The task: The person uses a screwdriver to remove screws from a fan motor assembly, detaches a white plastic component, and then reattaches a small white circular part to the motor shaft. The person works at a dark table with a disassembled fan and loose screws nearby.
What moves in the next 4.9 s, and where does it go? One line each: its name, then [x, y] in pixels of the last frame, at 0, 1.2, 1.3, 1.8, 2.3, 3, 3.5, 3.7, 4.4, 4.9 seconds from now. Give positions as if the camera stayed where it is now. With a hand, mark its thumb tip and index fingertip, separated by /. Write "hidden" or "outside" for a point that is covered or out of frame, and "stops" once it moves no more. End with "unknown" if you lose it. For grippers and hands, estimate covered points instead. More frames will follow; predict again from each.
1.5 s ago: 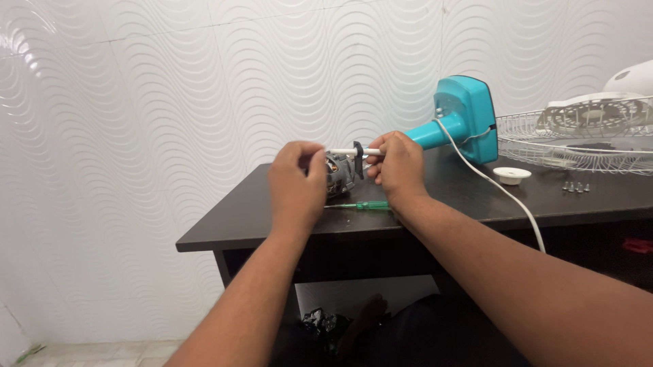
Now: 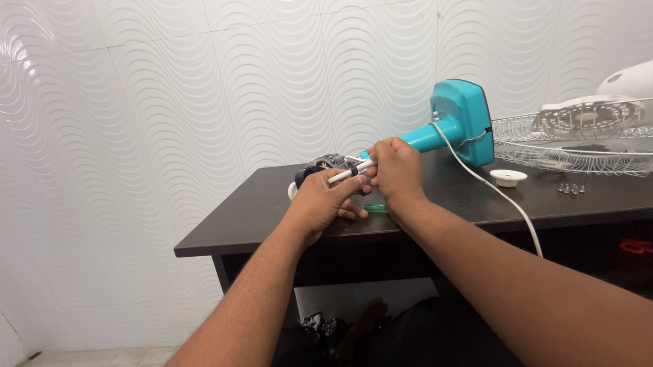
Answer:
white plastic rod with black plate: [353, 171] [342, 168] [342, 167] [334, 164] [343, 166] [348, 171] [343, 171] [342, 171] [369, 157] [372, 148]
left hand: [362, 177]/[364, 184] [354, 172]/[343, 162] [354, 172]/[343, 162] [341, 166]/[325, 152] [331, 160]/[341, 163] [340, 168]/[344, 193] [334, 163]/[339, 193] [333, 162]/[339, 191] [334, 170]/[344, 187] [328, 182]/[342, 172]
right hand: [379, 150]/[369, 155] [357, 157]/[350, 165] [358, 157]/[351, 163] [363, 151]/[359, 153] [364, 146]/[366, 165] [364, 149]/[363, 169] [359, 149]/[356, 170] [362, 151]/[355, 166] [396, 140]/[388, 150] [378, 158]/[387, 153]

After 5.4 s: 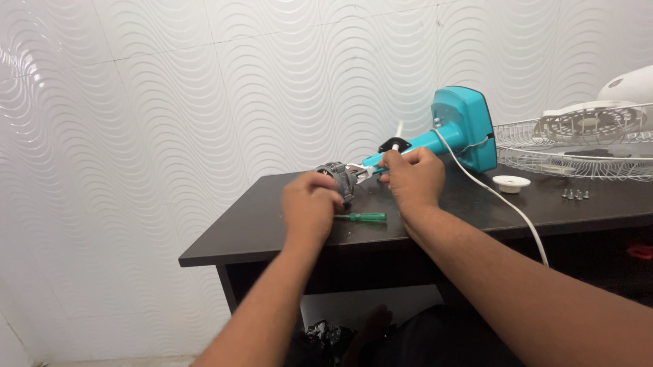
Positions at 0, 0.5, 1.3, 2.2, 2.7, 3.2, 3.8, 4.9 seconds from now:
white plastic rod with black plate: [395, 146] [401, 146] [517, 162] [495, 183] stops
teal fan body with motor: [425, 143] [424, 143] [417, 148] [415, 150] [414, 149] [418, 149] [409, 149] [388, 153]
left hand: [324, 192]/[328, 183] [308, 195]/[291, 177] [301, 195]/[295, 176] [299, 197]/[293, 177] [304, 197]/[306, 183] [317, 199]/[320, 186] [322, 197]/[334, 188] [351, 177]/[345, 176]
right hand: [387, 156]/[393, 163] [388, 155]/[393, 164] [523, 172]/[530, 179] [495, 191]/[516, 186] [518, 159]/[540, 141] [332, 216]/[368, 165] [349, 199]/[375, 165] [352, 202]/[354, 200]

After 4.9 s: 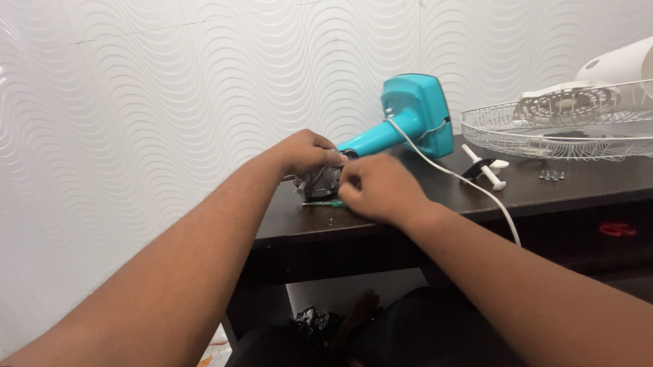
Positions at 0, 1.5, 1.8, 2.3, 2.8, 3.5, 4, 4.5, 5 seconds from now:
teal fan body with motor: [381, 137] [370, 138] [366, 137] stops
green screwdriver: [332, 203] [388, 186] [384, 187] [384, 186] [383, 182] [381, 181] [383, 183] [380, 176] [386, 178]
left hand: [343, 163]/[338, 161] [359, 173]/[351, 160] [367, 169]/[344, 166] [363, 169]/[348, 163] [369, 173]/[344, 166] [369, 171]/[345, 164] [368, 176]/[340, 165] stops
right hand: [345, 187]/[347, 185] [393, 178]/[379, 192] [386, 180]/[374, 193] [387, 181]/[374, 192] [388, 181]/[375, 185] [391, 182]/[377, 185] [384, 184]/[382, 195] [378, 178]/[382, 188] [371, 185]/[378, 184]

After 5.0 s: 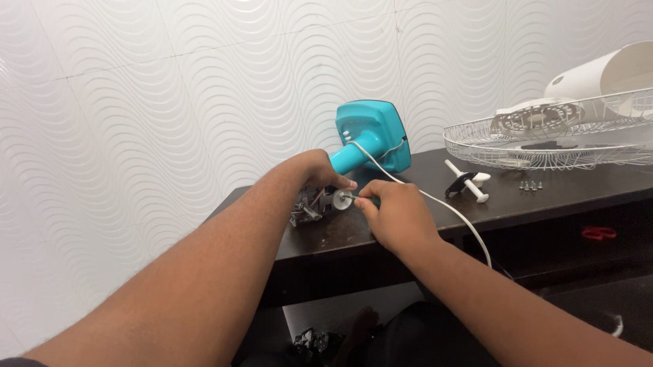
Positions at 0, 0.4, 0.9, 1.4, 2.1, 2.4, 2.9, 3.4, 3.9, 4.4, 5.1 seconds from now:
right hand: [357, 202]/[364, 200] [365, 196]/[371, 200] [363, 197]/[370, 203] [353, 205]/[358, 201] [365, 195]/[369, 216] [367, 199]/[372, 223] [371, 200]/[371, 223] [367, 198]/[370, 224] [356, 204]/[364, 203] [357, 202]/[361, 197] [359, 206]/[365, 201]

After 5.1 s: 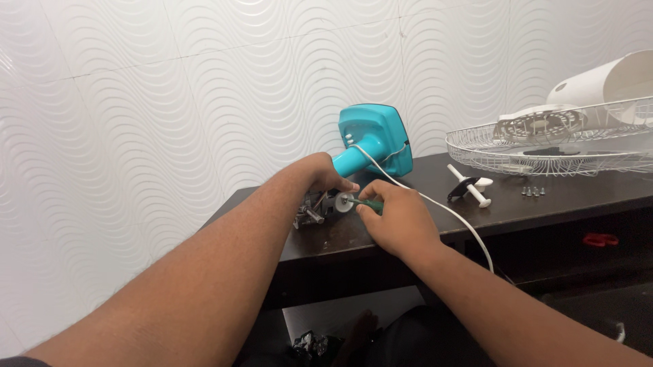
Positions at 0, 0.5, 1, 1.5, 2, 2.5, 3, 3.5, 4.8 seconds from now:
right hand: [361, 208]/[367, 203] [369, 200]/[375, 216] [373, 199]/[379, 220] [370, 203]/[379, 215] [367, 205]/[378, 206] [368, 201]/[379, 207] [365, 205]/[376, 208] [364, 202]/[373, 209] [361, 202]/[369, 207]

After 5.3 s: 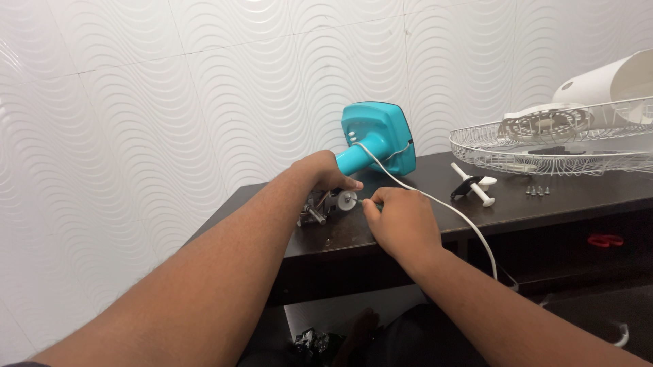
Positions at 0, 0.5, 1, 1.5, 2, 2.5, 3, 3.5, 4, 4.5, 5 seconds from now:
green screwdriver: [365, 202] [371, 205] [371, 204] [359, 199] [363, 200] [373, 203] [373, 205] [371, 205] [362, 218] stops
right hand: [364, 202]/[373, 207] [364, 203]/[373, 207] [365, 205]/[373, 207] [368, 199]/[377, 209] [368, 196]/[378, 203] [364, 201]/[375, 203] [368, 210]/[374, 207] [368, 204]/[371, 204] [362, 224]/[363, 219] [350, 199]/[364, 208] [354, 195]/[364, 198]

